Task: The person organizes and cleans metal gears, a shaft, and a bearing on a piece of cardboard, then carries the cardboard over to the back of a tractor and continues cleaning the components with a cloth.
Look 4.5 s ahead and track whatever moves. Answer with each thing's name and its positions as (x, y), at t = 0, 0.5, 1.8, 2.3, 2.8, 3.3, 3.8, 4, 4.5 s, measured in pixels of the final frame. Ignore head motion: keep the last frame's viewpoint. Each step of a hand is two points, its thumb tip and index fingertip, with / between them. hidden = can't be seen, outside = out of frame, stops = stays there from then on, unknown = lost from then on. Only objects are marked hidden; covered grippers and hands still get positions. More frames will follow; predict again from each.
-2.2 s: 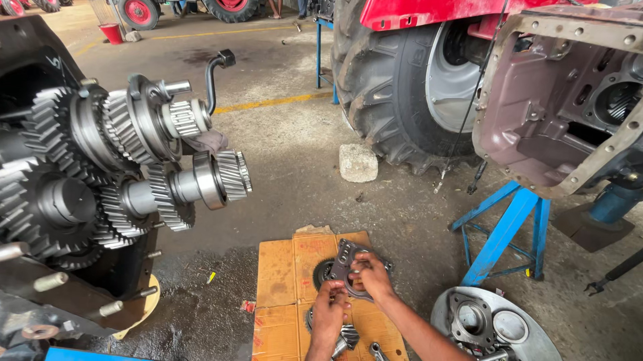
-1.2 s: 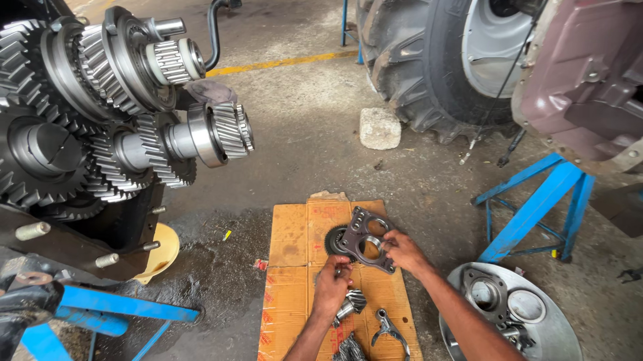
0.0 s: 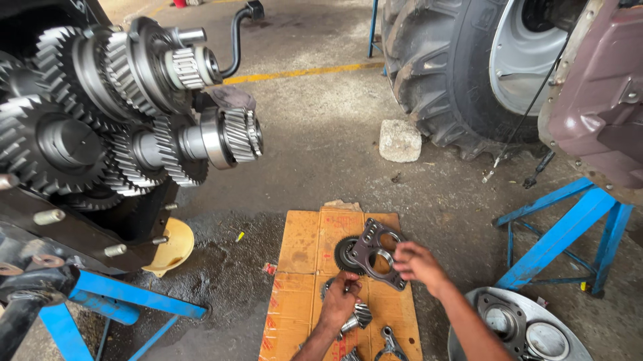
grey cleaning rag: (351, 356) (351, 356) (351, 356) (351, 356) (353, 338) (348, 310) (347, 300) (339, 298) (341, 277)
left hand: (358, 283)/(357, 279) (354, 277)/(355, 273) (356, 274)/(357, 270) (349, 257)/(353, 254) (330, 244)/(340, 246) (343, 259)/(342, 259) (328, 248)/(346, 251) (319, 248)/(336, 249) (336, 255)/(351, 257)
right hand: (398, 254)/(398, 250) (387, 249)/(383, 248) (359, 341)/(363, 331) (357, 327)/(354, 319) (352, 313)/(351, 304) (354, 290)/(349, 290) (344, 268)/(347, 259) (332, 273)/(330, 262) (346, 255)/(347, 252)

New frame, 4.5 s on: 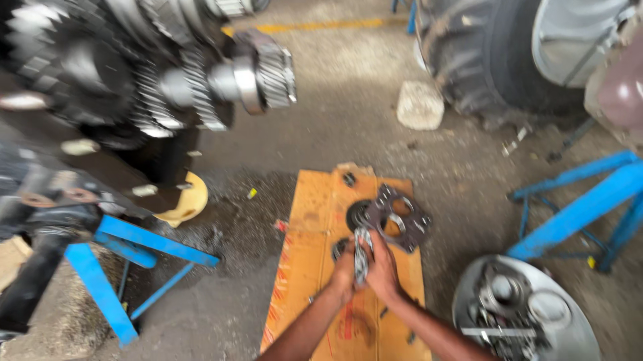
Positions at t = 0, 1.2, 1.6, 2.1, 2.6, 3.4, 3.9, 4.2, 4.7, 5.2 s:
grey cleaning rag: (362, 257) (388, 263) (371, 263) (383, 257) (421, 253) (389, 224) (361, 211) (405, 252) (402, 282) (403, 276)
left hand: (352, 241)/(368, 244) (376, 253)/(387, 255) (358, 258)/(382, 249) (375, 243)/(400, 251) (413, 285)/(411, 271) (384, 228)/(381, 219) (362, 216)/(357, 206) (399, 256)/(397, 247) (394, 290)/(390, 279) (390, 281)/(388, 275)
right hand: (363, 241)/(364, 238) (384, 260)/(381, 242) (374, 271)/(368, 241) (379, 260)/(375, 234) (427, 242)/(423, 219) (415, 222)/(380, 219) (380, 242)/(360, 233) (371, 252)/(382, 219) (364, 275)/(379, 239) (392, 221)/(371, 213)

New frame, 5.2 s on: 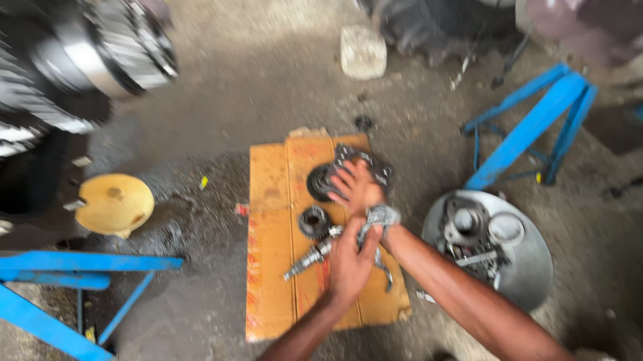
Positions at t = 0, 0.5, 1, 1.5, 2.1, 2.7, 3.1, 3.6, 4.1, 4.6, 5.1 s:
grey cleaning rag: (378, 221) (331, 189) (304, 180) (307, 191) (327, 229) (294, 213) (304, 229) (305, 232) (328, 240) (334, 247) (335, 247)
left hand: (365, 229)/(363, 223) (332, 183)/(333, 173) (291, 171)/(290, 155) (300, 173)/(313, 172) (321, 185)/(353, 179) (287, 186)/(300, 192) (302, 206)/(313, 206) (311, 208)/(321, 219) (336, 215)/(342, 227) (342, 220)/(349, 232) (341, 222)/(349, 234)
right hand: (356, 165)/(332, 162) (355, 161)/(334, 151) (379, 155)/(343, 151) (341, 186)/(329, 163) (332, 205)/(329, 195) (302, 196)/(293, 193) (320, 227)/(324, 205) (442, 258)/(444, 257) (419, 293)/(412, 278) (414, 296)/(406, 282) (418, 271)/(420, 269)

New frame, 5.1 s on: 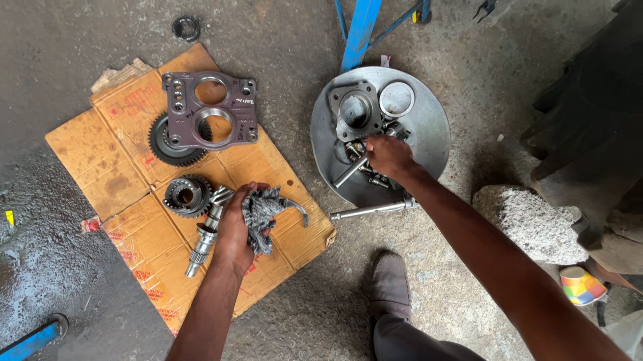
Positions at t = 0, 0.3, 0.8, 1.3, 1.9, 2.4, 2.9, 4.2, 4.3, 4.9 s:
grey cleaning rag: (260, 215) (260, 215) (268, 210) (271, 212) (270, 212) (287, 155) (194, 209) (203, 174) (203, 173) (197, 188)
shiny metal bearing ring: (396, 98) (396, 98) (396, 98) (396, 98) (414, 76) (251, 200) outside (68, 243) (63, 243) (75, 287)
left hand: (249, 185)/(267, 190) (247, 185)/(265, 188) (255, 185)/(271, 189) (258, 182)/(276, 188) (253, 188)/(272, 189) (246, 142)/(257, 128) (213, 195)/(196, 164) (162, 145)/(165, 145) (163, 144)/(162, 144) (173, 153)/(189, 133)
right hand: (369, 156)/(370, 152) (370, 146)/(374, 134) (370, 140)/(366, 126) (423, 123)/(419, 110) (431, 103)/(425, 96) (343, 160)/(338, 144) (216, 132)/(211, 135) (187, 106)/(151, 75) (182, 101)/(146, 75) (191, 74)/(186, 109)

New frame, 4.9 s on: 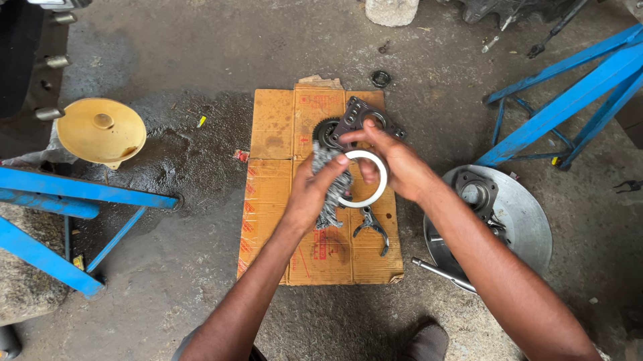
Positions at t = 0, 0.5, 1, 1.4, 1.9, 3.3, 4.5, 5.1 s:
grey cleaning rag: (330, 187) (367, 196) (332, 185) (335, 189) (330, 189) (328, 196) (332, 194) (321, 191)
shiny metal bearing ring: (360, 178) (374, 144) (376, 157) (369, 146) (351, 159) (333, 171) (343, 166) (442, 165)
left hand: (339, 157)/(342, 152) (373, 180)/(375, 190) (330, 156)/(348, 153) (336, 144)/(354, 148) (324, 149)/(338, 152) (322, 156)/(323, 171) (335, 157)/(327, 168) (328, 156)/(323, 153)
right hand: (374, 121)/(347, 138) (430, 110)/(394, 116) (399, 95)/(363, 119) (390, 100)/(364, 113) (371, 129)/(358, 132) (358, 142)/(346, 143) (364, 143)/(351, 144) (405, 174)/(414, 180)

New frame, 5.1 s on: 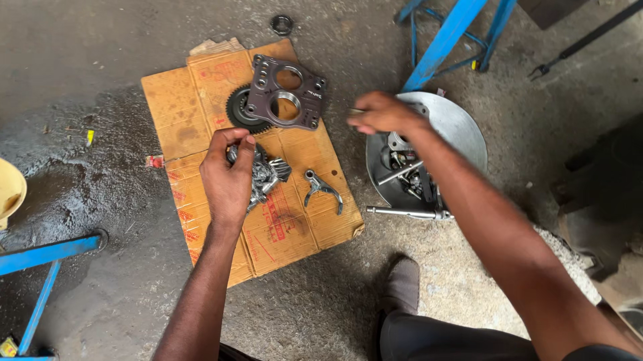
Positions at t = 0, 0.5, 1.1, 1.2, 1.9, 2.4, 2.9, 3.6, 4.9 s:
grey cleaning rag: (258, 178) (263, 188) (264, 207) (266, 208) (313, 193) (255, 157) (205, 182) (202, 177) hidden
shiny metal bearing ring: (364, 113) (432, 152) (434, 161) (434, 161) hidden hidden hidden hidden hidden
metal shift fork: (320, 189) (320, 189) (311, 193) (314, 193) (420, 147) (451, 155) (451, 155) hidden hidden
steel pinion shaft: (269, 176) (269, 176) (269, 176) (269, 176) (269, 176) (269, 176) (242, 141) (265, 141) (447, 94)
left hand: (250, 137)/(245, 135) (257, 155)/(251, 153) (262, 176)/(258, 172) (264, 176)/(259, 173) (320, 168)/(315, 165) (298, 146)/(299, 133) (247, 170)/(245, 164) (256, 179)/(245, 170) (350, 73)/(355, 62)
right hand: (350, 123)/(361, 126) (435, 142)/(445, 134) (333, 204)/(325, 190) (332, 202)/(325, 190) (422, 158)/(424, 156) (414, 113)/(420, 111) (274, 149)/(257, 139) (291, 156)/(271, 135) (393, 86)/(383, 72)

